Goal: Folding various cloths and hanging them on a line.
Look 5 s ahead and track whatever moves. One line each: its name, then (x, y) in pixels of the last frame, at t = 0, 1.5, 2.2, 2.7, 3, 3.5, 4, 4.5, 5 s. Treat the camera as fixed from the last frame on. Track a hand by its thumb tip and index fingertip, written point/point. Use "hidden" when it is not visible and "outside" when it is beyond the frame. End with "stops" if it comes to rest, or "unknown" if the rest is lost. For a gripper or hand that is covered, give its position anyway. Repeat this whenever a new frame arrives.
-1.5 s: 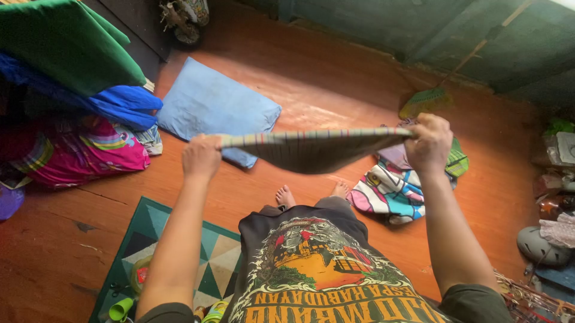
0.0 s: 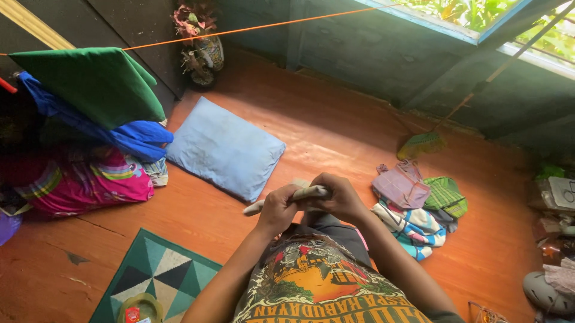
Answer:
beige striped cloth: (301, 194) (538, 37) outside (543, 23) (557, 57) outside outside outside outside
left hand: (302, 200)/(307, 196) (405, 50)/(407, 53) outside (428, 15)/(414, 17) (433, 45)/(419, 35) (495, 72)/(490, 61) (478, 76)/(467, 71) (474, 79)/(457, 73) (478, 83)/(458, 81)
right hand: (310, 203)/(315, 189) (563, 101)/outside unknown

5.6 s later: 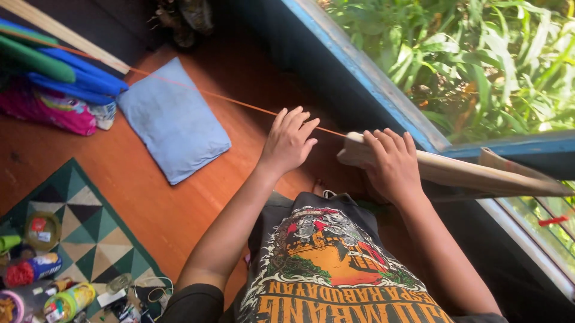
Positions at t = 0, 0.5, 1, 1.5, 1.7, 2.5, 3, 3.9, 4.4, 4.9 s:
beige striped cloth: (454, 175) (385, 120) (385, 120) (385, 120) (385, 120) (405, 150) (494, 233) (413, 237) (303, 210) (243, 187)
left hand: (314, 141)/(315, 123) (237, 168)/(231, 145) (236, 169)/(237, 154) (329, 117)/(331, 104) (346, 112)/(350, 104) (329, 99)/(336, 108) (323, 81)/(326, 97) (336, 184)/(340, 167) (316, 136)/(299, 122) (275, 126)/(276, 115)
right hand: (369, 165)/(369, 134) (286, 137)/(297, 103) (276, 170)/(291, 149) (260, 216)/(276, 204) (270, 207)/(286, 197) (355, 134)/(360, 134) outside (481, 196)/(479, 191) (368, 194)/(371, 184) (248, 190)/(274, 170)

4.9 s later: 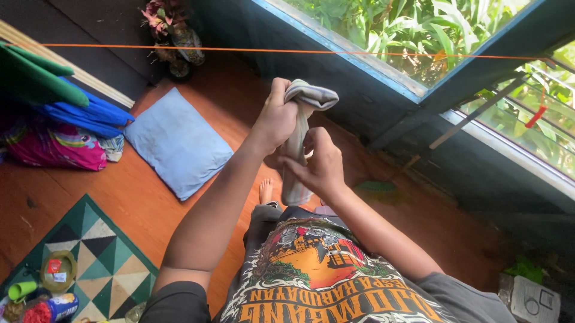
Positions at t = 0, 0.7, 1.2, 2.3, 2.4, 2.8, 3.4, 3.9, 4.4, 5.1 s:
beige striped cloth: (299, 135) (276, 141) (356, 124) (258, 146) (250, 147) (245, 155) (307, 141) (307, 112) (310, 154) (286, 109)
left hand: (299, 101)/(299, 91) (227, 125)/(222, 112) (230, 161)/(233, 162) (284, 155)/(281, 122) (271, 168)/(267, 130) (234, 170)/(238, 161) (218, 137)/(215, 137) (188, 65)/(187, 63) (235, 48)/(225, 34) (281, 53)/(275, 52)
right hand: (284, 162)/(306, 140) (367, 107)/(357, 112) (470, 73)/(455, 76) (284, 155)/(284, 142) (287, 155)/(285, 148) (288, 146)/(290, 144) (397, 131)/(396, 137) (472, 125)/(464, 140) (439, 120)/(423, 110) (342, 159)/(355, 149)

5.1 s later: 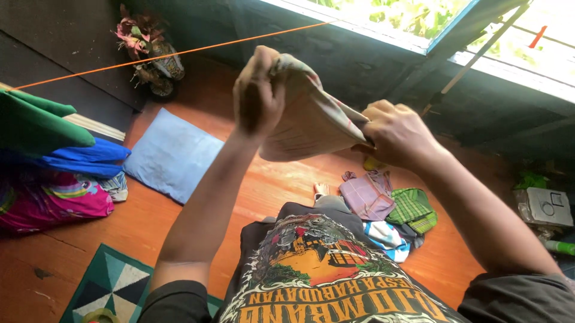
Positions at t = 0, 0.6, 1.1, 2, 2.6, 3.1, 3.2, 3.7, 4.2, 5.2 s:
beige striped cloth: (310, 117) (303, 85) (322, 205) (446, 70) (473, 3) (528, 42) (538, 34) (555, 38) outside outside
left hand: (281, 59)/(274, 60) (270, 84)/(261, 58) (294, 210)/(299, 207) (369, 83)/(381, 45) (424, 22)/(426, 5) (467, 50)/(467, 42) (465, 54)/(466, 48) (484, 54)/(454, 62) (455, 72)/(450, 63) (376, 175)/(376, 169)
right hand: (361, 146)/(372, 132) (397, 60)/(392, 22) (360, 201)/(351, 204) (503, 81)/(462, 53) outside (561, 17)/(573, 1) (571, 17)/outside outside (478, 72)/(485, 57) (414, 189)/(418, 179)

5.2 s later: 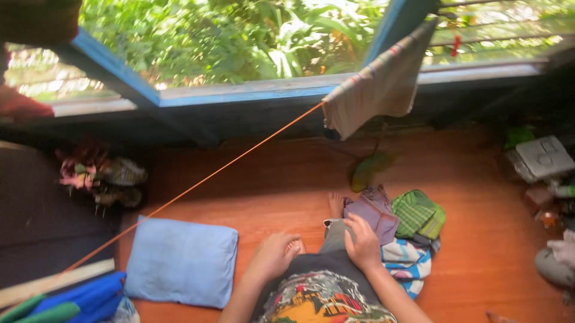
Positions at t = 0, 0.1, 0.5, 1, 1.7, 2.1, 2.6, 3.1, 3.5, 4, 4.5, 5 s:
purple plaid cloth: (373, 214) (373, 214) (373, 214) (373, 214) (406, 135) (381, 195) (320, 289) (265, 322) (250, 282) outside (198, 301) (248, 312)
left hand: (297, 248)/(298, 238) (299, 258)/(300, 248) (321, 271)/(324, 251) outside outside outside outside/(286, 299) (249, 319)/(259, 317) (253, 302)/(258, 310) outside outside outside
right hand: (348, 233)/(348, 222) (354, 250)/(355, 241) (361, 272)/(370, 273) (385, 274)/(388, 274) (407, 178)/(407, 170) (401, 220)/(390, 210) (364, 307)/(348, 307) (331, 312)/(318, 307) outside/(256, 308) (218, 316)/(225, 322) (264, 248)/(262, 254) (392, 274)/(393, 292)

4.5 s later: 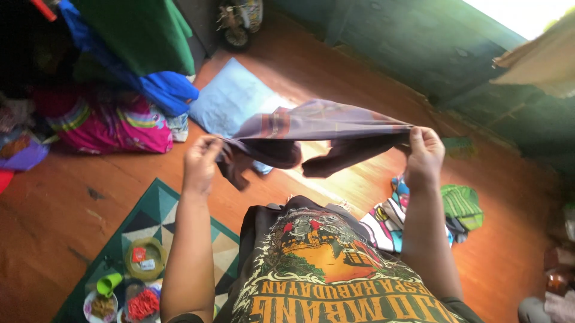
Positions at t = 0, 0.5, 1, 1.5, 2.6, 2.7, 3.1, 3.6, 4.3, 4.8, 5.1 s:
beige striped cloth: (539, 61) (539, 61) (539, 61) (539, 61) (539, 61) (539, 61) outside outside outside outside outside
purple plaid cloth: (314, 133) (398, 175) (428, 237) (426, 187) (515, 101) (548, 88) outside outside outside outside outside
left hand: (223, 141)/(225, 142) (273, 106)/(271, 94) (294, 120)/(301, 120) (382, 152)/(382, 162) (451, 74)/(447, 79) (472, 75)/(467, 77) (510, 71)/(502, 74) (516, 59)/(508, 62) (570, 37)/(565, 30) (559, 36)/(554, 45) outside
right hand: (417, 128)/(410, 131) (536, 220)/(516, 235) (565, 310)/(546, 312) (467, 234)/(470, 232) (522, 76)/(567, 77) (526, 66)/outside (549, 59)/outside outside outside outside outside

